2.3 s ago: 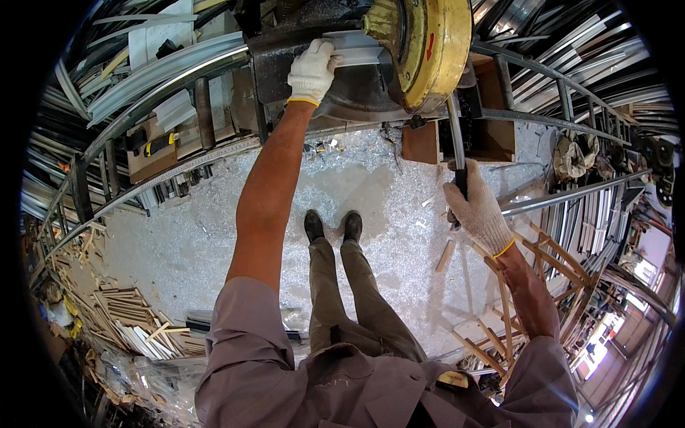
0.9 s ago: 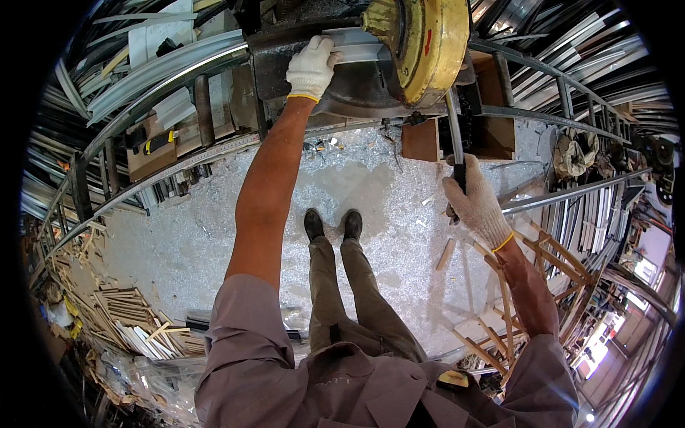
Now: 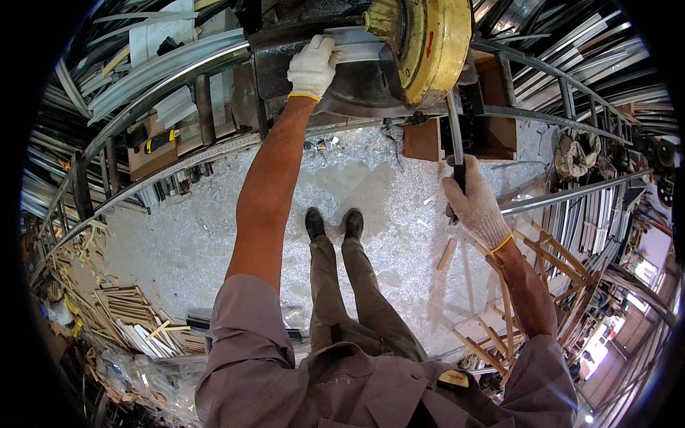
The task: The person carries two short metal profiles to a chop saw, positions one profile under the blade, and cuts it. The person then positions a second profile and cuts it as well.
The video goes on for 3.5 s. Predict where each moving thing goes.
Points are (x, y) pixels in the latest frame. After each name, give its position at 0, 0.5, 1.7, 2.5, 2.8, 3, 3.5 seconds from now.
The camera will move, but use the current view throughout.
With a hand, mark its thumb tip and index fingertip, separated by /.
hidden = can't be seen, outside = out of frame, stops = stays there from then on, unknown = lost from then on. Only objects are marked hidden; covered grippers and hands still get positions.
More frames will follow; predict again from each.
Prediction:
short silver metal profile: (349, 45) (348, 45) (349, 46) (348, 45) (348, 46) (348, 46) (322, 61)
yellow chop saw head with lever handle: (430, 52) (430, 53) (429, 54) (425, 58) (424, 53) (426, 51) (440, 19)
left hand: (341, 52)/(331, 45) (341, 52)/(331, 45) (342, 52)/(332, 44) (341, 52)/(331, 45) (342, 53)/(332, 47) (340, 52)/(331, 46) (312, 71)/(303, 66)
right hand: (446, 180)/(455, 164) (445, 180)/(453, 165) (442, 179)/(451, 170) (434, 177)/(443, 166) (433, 177)/(444, 160) (439, 177)/(451, 161) (491, 173)/(510, 150)

